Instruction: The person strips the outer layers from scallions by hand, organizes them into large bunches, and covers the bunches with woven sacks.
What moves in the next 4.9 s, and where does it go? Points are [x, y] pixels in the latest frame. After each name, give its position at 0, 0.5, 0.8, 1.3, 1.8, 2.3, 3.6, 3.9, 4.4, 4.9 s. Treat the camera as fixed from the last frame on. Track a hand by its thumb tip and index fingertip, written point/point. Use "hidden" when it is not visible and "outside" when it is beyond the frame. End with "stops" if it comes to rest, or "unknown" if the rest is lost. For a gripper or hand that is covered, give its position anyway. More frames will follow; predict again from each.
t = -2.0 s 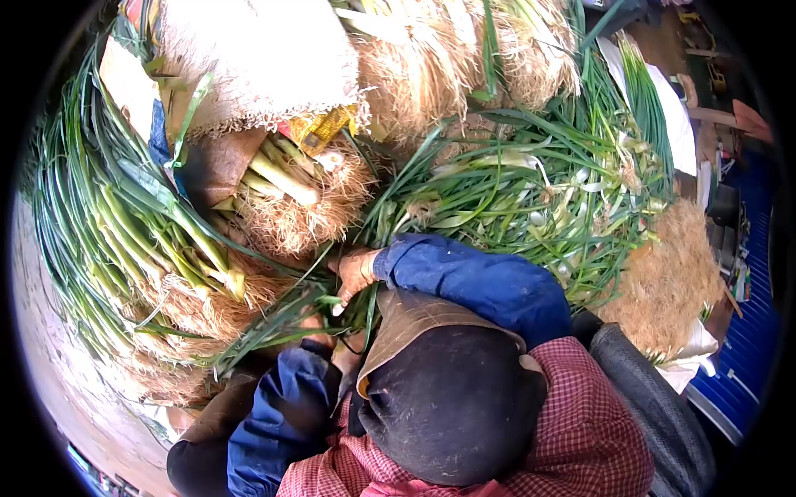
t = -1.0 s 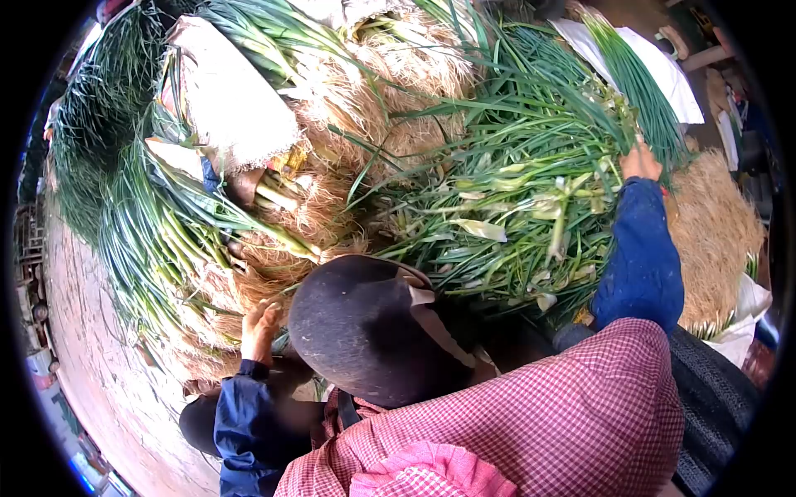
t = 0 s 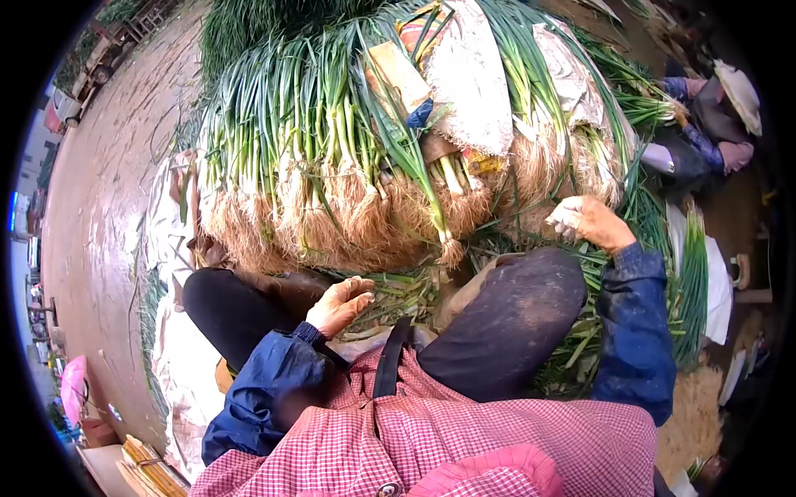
bunch of scallions: [423, 184] [386, 137] [337, 92] [303, 213] [326, 202] [332, 183] [302, 219] [322, 197] [182, 190] [194, 178]
stripped scallion leaf: hidden hidden hidden hidden hidden hidden [367, 216] [517, 167] hidden hidden
left hand: [371, 297]/[371, 283] [317, 306]/[331, 295] [286, 287]/[315, 264] [334, 287]/[322, 266] [324, 280]/[337, 269] [357, 243]/[360, 230] [321, 293]/[326, 261] [332, 292]/[344, 256] [207, 235]/[203, 221] [219, 207]/[221, 209]
right hand: [553, 220]/[548, 227] [392, 192]/[389, 185] [333, 193]/[347, 153] [298, 240]/[319, 231] [332, 245]/[337, 238] [671, 318]/[656, 276] [366, 241]/[365, 247] [516, 208]/[511, 206] [412, 148]/[435, 130] [400, 94]/[393, 102]

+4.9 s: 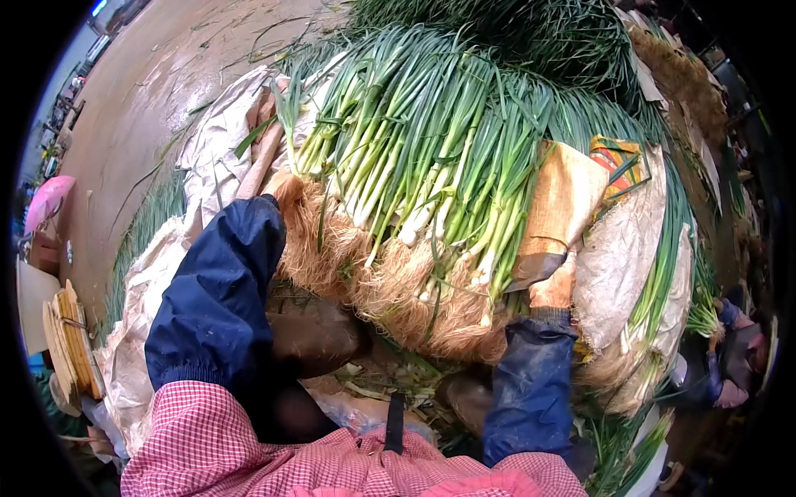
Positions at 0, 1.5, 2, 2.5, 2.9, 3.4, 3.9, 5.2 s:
bunch of scallions: [290, 137] [286, 249] [286, 314] [351, 362] [355, 350] [356, 360] [305, 429] [351, 325]
stripped scallion leaves: hidden hidden hidden hidden [434, 363] [433, 344] [426, 303] [429, 363]
pile of unpeeled scallions: [417, 180] [481, 267] stops
left hand: [301, 193]/[301, 197] [328, 321]/[318, 313] [316, 387]/[315, 390] [353, 441]/[357, 423] [364, 411]/[365, 395] [358, 416]/[365, 420] [295, 495]/[304, 490] [378, 404]/[378, 392]
right hand: [574, 245]/[558, 238] [420, 284]/[447, 283] [447, 310]/[471, 294] [366, 377]/[371, 356] [431, 383]/[421, 368] [403, 365]/[404, 361] [390, 272]/[363, 262] [421, 364]/[418, 349]

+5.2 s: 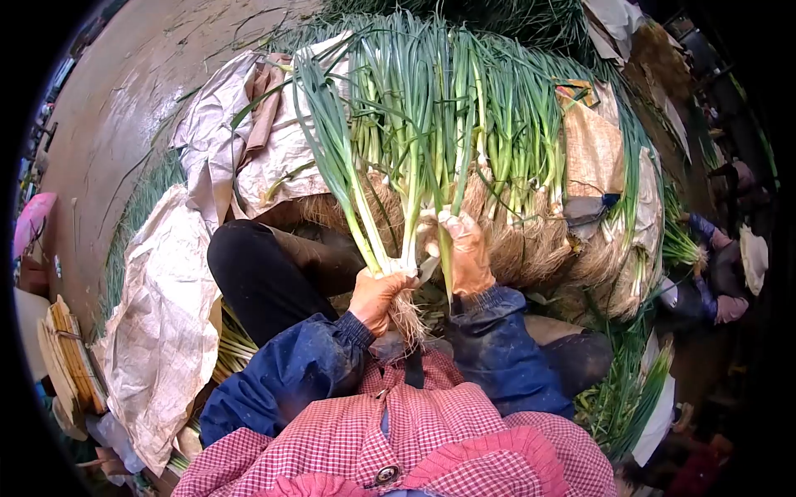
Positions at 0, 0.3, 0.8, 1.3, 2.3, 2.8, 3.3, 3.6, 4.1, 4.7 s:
bunch of scallions: [379, 199] [383, 208] [382, 213] [367, 196] [398, 221] [395, 204] [397, 216] [386, 213] stops
stripped scallion leaves: [450, 217] [451, 209] [453, 215] [485, 242] hidden hidden hidden hidden hidden hidden
left hand: [410, 273]/[407, 265] [408, 284]/[396, 265] [395, 294]/[387, 280] [386, 272]/[380, 261] [430, 300]/[426, 287] [429, 292]/[422, 279] [430, 301]/[422, 284] [430, 310]/[425, 275] [418, 323]/[416, 266] [403, 275]/[418, 268]
right hand: [445, 215]/[439, 209] [433, 199]/[433, 200] [431, 209]/[424, 216] [481, 260]/[466, 257] [492, 274]/[493, 273] [470, 300]/[465, 291] [433, 282]/[430, 282] [391, 285]/[392, 280] [397, 286]/[393, 282] [394, 287]/[397, 264]

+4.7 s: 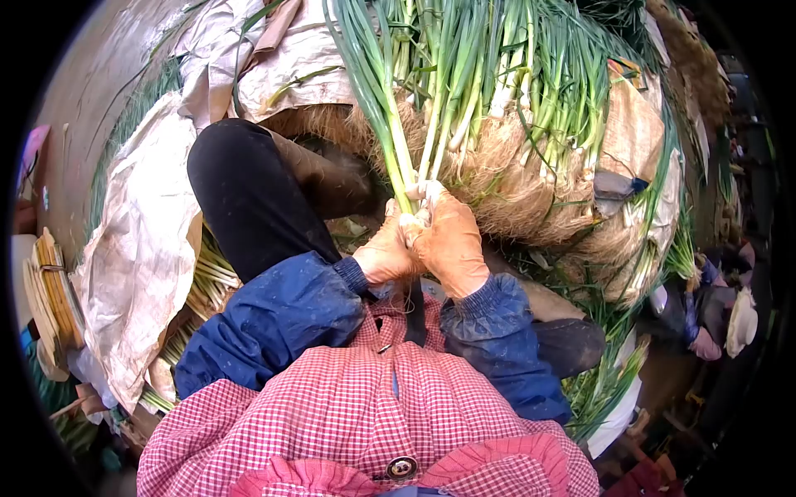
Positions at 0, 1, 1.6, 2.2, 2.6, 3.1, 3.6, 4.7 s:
bunch of scallions: [413, 137] [412, 137] [440, 139] [386, 80] [417, 117] [431, 127] [415, 136] [433, 143]
left hand: [422, 207]/[435, 203] [431, 224]/[425, 200] [451, 231]/[463, 213] [428, 204]/[434, 176] [439, 200]/[442, 192] [433, 218]/[439, 211] [428, 245]/[433, 234] [435, 248]/[463, 234]
right hand: [409, 219]/[417, 193] [426, 180]/[439, 178] [461, 260]/[452, 257] [513, 127]/[524, 123] [529, 265]/[530, 248] [514, 161]/[513, 148] [465, 165]/[456, 168] [637, 296]/[636, 279]

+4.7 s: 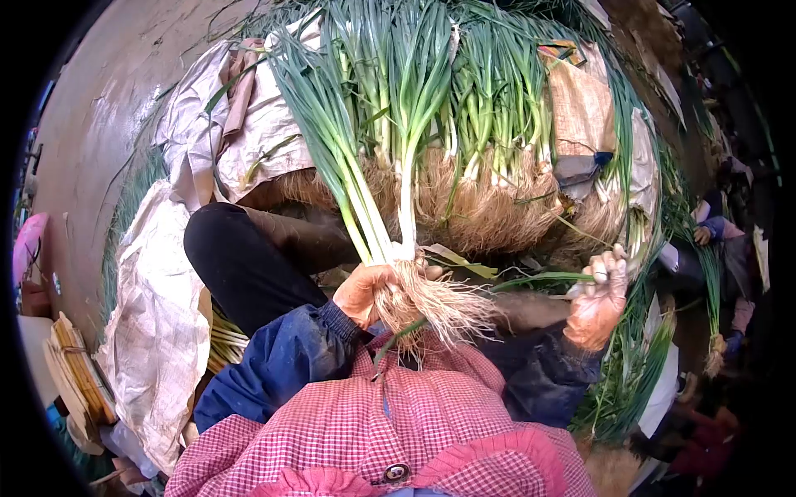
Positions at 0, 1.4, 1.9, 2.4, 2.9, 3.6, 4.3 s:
bunch of scallions: [371, 186] [366, 180] [355, 184] [276, 161] [367, 176] [354, 193] [365, 185]
stripped scallion leaves: hidden hidden hidden hidden hidden [426, 176] [565, 212]
left hand: [393, 276]/[420, 258] [391, 257]/[404, 252] [377, 274]/[391, 261] [299, 291]/[320, 261] [401, 257]/[404, 239] [376, 297]/[397, 261] [388, 280]/[408, 243]
right hand: [616, 266]/[610, 251] [448, 288]/[448, 269] [394, 227]/[384, 227] outside [419, 193]/[420, 188] [416, 165]/[405, 163] [555, 223]/[540, 211]

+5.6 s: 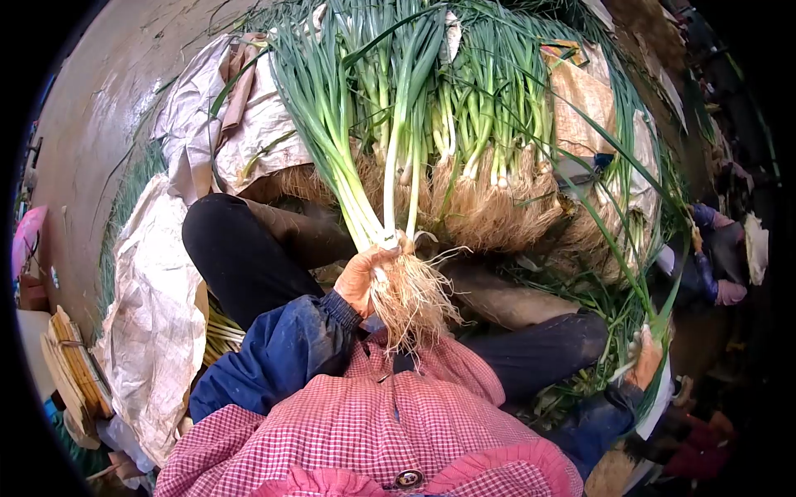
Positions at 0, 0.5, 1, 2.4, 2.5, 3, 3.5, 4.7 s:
bunch of scallions: [368, 180] [359, 190] [378, 198] [314, 170] [316, 164] [351, 185] [342, 196] [365, 180]
left hand: [392, 248]/[402, 240] [395, 270]/[399, 259] [415, 277]/[415, 264] [348, 262]/[359, 240] [360, 259]/[368, 236] [388, 272]/[393, 253] [387, 276]/[388, 250] [385, 277]/[401, 253]
right hand: [640, 331]/[647, 332] [446, 268]/[439, 261] [425, 261]/[435, 260] [461, 122]/[472, 116] [467, 151]/[478, 152] [427, 181]/[433, 180] [397, 173]/[390, 171] [440, 257]/[424, 262]

